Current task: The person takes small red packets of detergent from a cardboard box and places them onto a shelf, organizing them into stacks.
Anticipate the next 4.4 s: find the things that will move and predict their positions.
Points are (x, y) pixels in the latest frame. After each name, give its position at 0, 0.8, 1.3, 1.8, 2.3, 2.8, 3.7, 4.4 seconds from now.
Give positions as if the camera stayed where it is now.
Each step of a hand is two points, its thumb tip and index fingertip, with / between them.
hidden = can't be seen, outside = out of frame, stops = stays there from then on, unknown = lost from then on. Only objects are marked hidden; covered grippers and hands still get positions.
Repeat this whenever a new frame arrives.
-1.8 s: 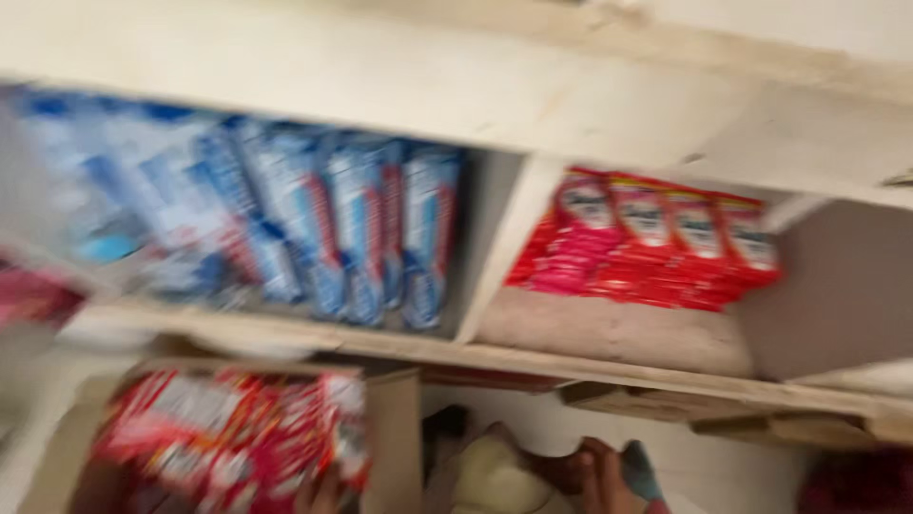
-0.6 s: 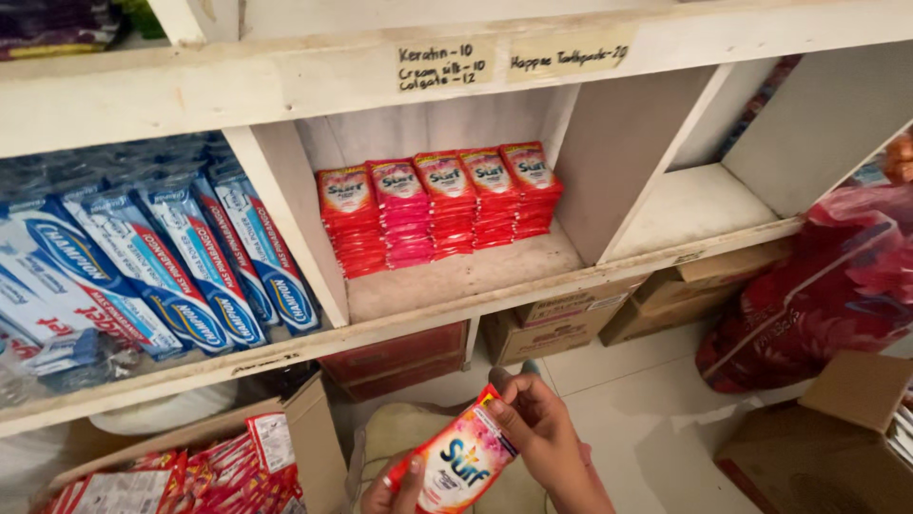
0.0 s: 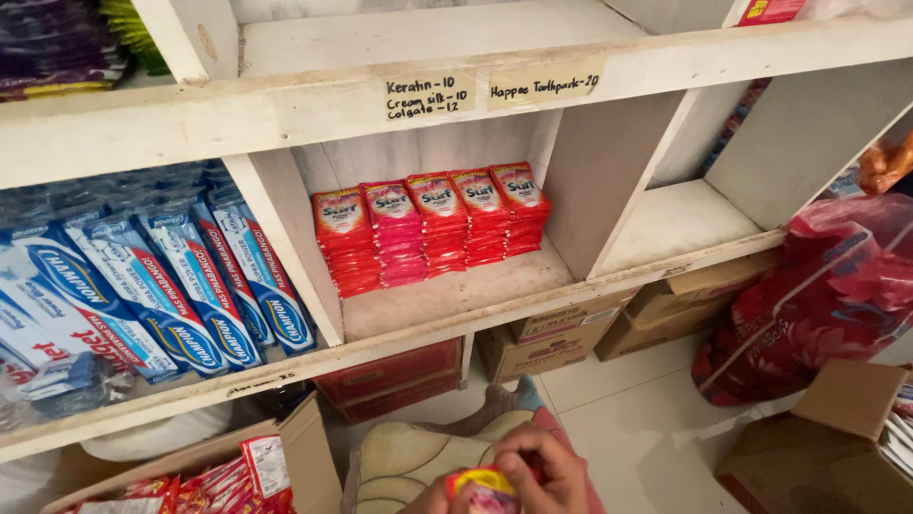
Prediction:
red Surf detergent packet: (482, 503) (485, 494) (471, 482) (487, 458) (470, 452) (461, 451) (419, 388) (358, 208)
left hand: (479, 498)/(493, 488) (437, 464)/(451, 444) (427, 456)/(447, 436) (474, 494)/(457, 423) outside/(437, 424) outside/(425, 423) (408, 412)/(403, 355) (345, 217)/(338, 174)
right hand: (497, 473)/(496, 462) (519, 426)/(496, 434) (488, 458)/(479, 443) (508, 427)/(501, 423) (491, 491)/(497, 389) (501, 499)/(480, 429) (435, 383)/(434, 337) (377, 231)/(370, 186)

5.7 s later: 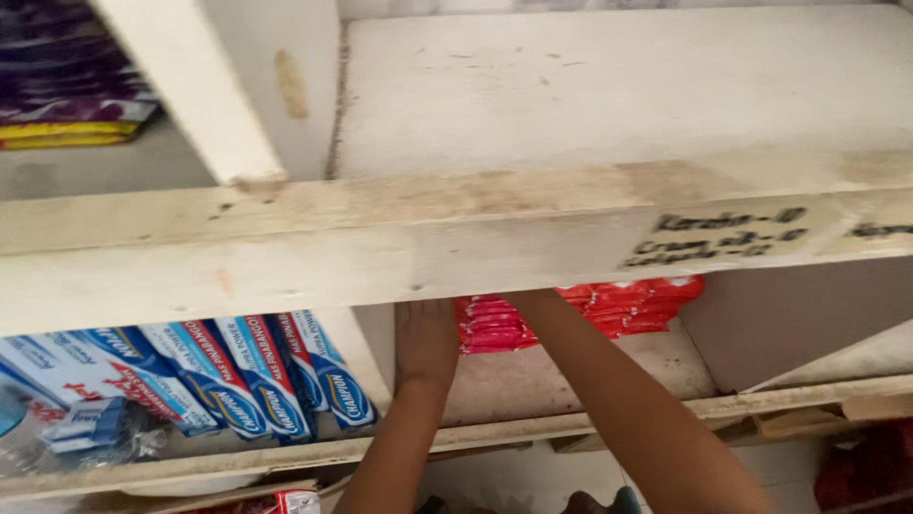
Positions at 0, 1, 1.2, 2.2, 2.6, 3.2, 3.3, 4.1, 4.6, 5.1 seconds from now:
left hand: (443, 314)/(434, 292) (445, 326)/(438, 306) (454, 325)/(442, 294) outside outside outside outside outside outside outside
right hand: (461, 254)/(460, 232) (439, 274)/(442, 253) (465, 385)/(469, 344) outside outside outside outside outside outside outside

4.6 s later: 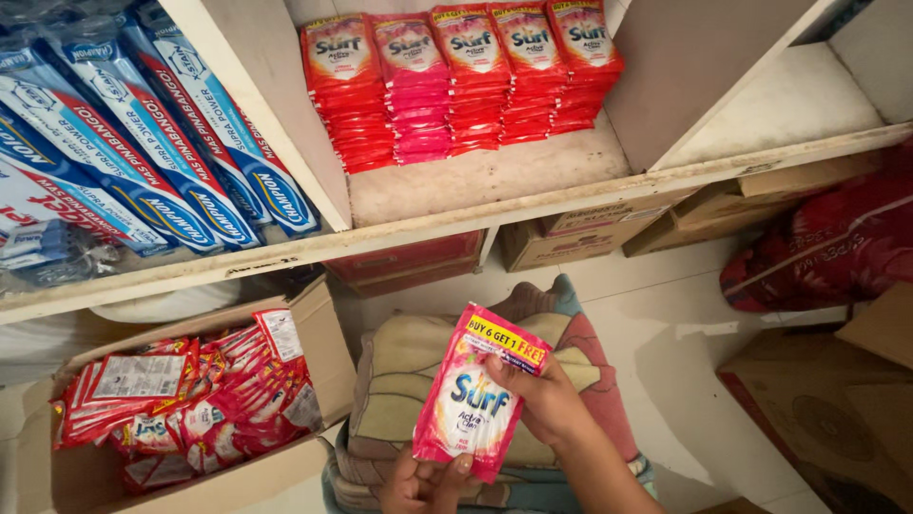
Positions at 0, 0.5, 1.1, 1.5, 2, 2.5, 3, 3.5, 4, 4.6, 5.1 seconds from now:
pink Surf detergent packet: (481, 394) (505, 416) (501, 416) (484, 411) (478, 422) (473, 421) (478, 421) (457, 370) (431, 93) (415, 79) (410, 74)
left hand: (464, 459)/(446, 425) (485, 478)/(454, 445) (477, 483)/(494, 465) (478, 481)/(479, 403) (464, 451)/(468, 396) (458, 444)/(452, 373) (461, 464)/(444, 366) (438, 407)/(422, 321) (392, 131)/(403, 83) (389, 11)/outside (409, 103)/(407, 75)
right hand: (495, 361)/(484, 350) (510, 368)/(495, 370) (522, 354)/(507, 369) (512, 393)/(513, 330) (515, 411)/(493, 396) (508, 412)/(491, 367) (506, 410)/(498, 338) (498, 399)/(491, 333) (471, 130)/(464, 86) (440, 64)/(438, 47) (435, 89)/(426, 67)

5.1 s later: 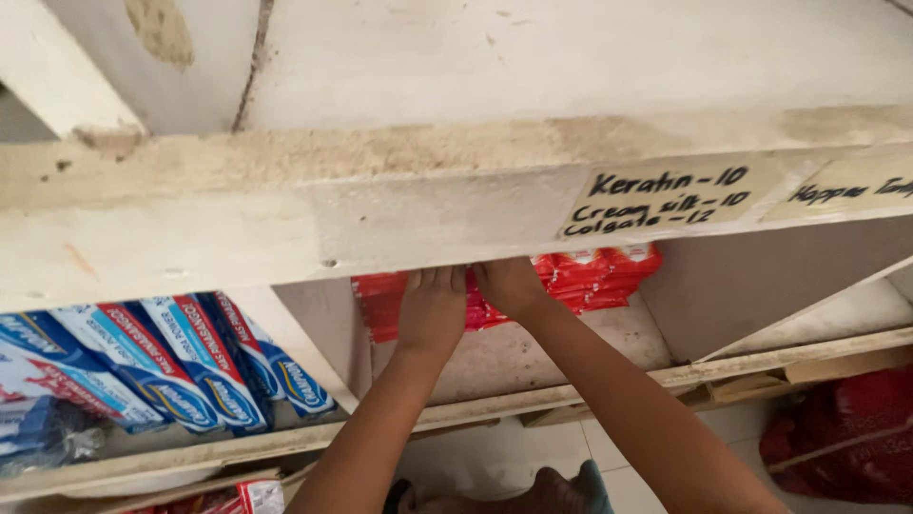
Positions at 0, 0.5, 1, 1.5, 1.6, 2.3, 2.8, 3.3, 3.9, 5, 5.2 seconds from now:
left hand: (456, 284)/(455, 256) (464, 282)/(460, 246) (460, 280)/(454, 240) outside outside outside outside outside outside outside outside
right hand: (480, 264)/(472, 243) (478, 263)/(476, 247) (484, 411)/(496, 366) outside/(479, 496) outside outside outside outside outside outside outside

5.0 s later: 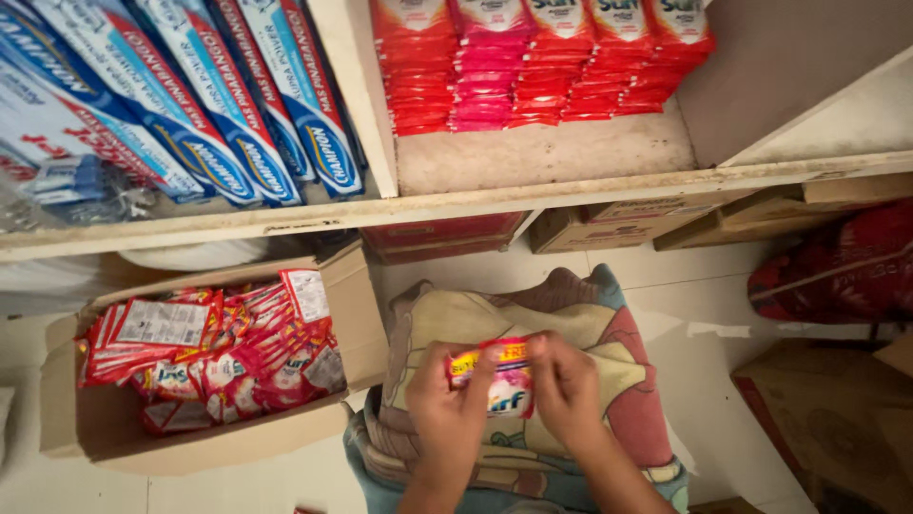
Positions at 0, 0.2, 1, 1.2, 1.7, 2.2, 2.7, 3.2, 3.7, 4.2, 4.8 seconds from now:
pink Surf detergent packet: (492, 380) (450, 371) (462, 367) (472, 365) (496, 336) (519, 217) (514, 18) (493, 59) hidden hidden hidden
left hand: (487, 351)/(474, 356) (449, 351)/(442, 357) (454, 389)/(454, 351) (460, 402)/(460, 345) (467, 391)/(468, 309) (480, 275)/(471, 180) (478, 45)/(471, 17) outside outside outside (478, 38)/(478, 29)
right hand: (537, 346)/(528, 356) (562, 321)/(546, 329) (481, 338)/(476, 336) (491, 337)/(488, 333) (516, 341)/(513, 301) (549, 228)/(562, 175) (548, 22)/(544, 3) (512, 31)/(507, 8) (499, 52)/(493, 29) (500, 41)/(500, 18) (503, 59)/(497, 31)

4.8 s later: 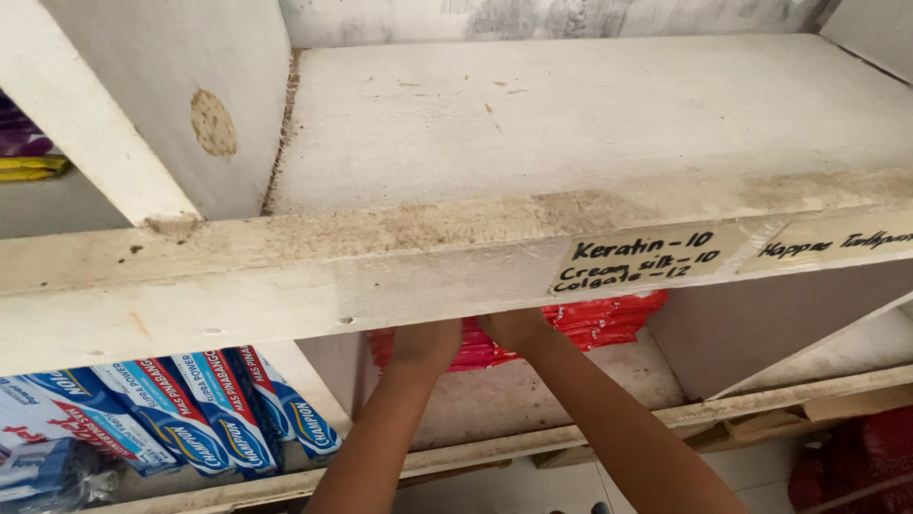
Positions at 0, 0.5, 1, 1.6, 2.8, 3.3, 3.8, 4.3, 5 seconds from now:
pink Surf detergent packet: hidden hidden (465, 292) (445, 315) (445, 315) (445, 315) (445, 315) (445, 315) hidden
left hand: (454, 298)/(453, 285) (456, 302)/(455, 284) (459, 304)/(459, 270) outside outside outside outside outside outside
right hand: (478, 302)/(470, 280) (477, 306)/(476, 282) (482, 363)/(488, 326) outside outside outside outside outside outside

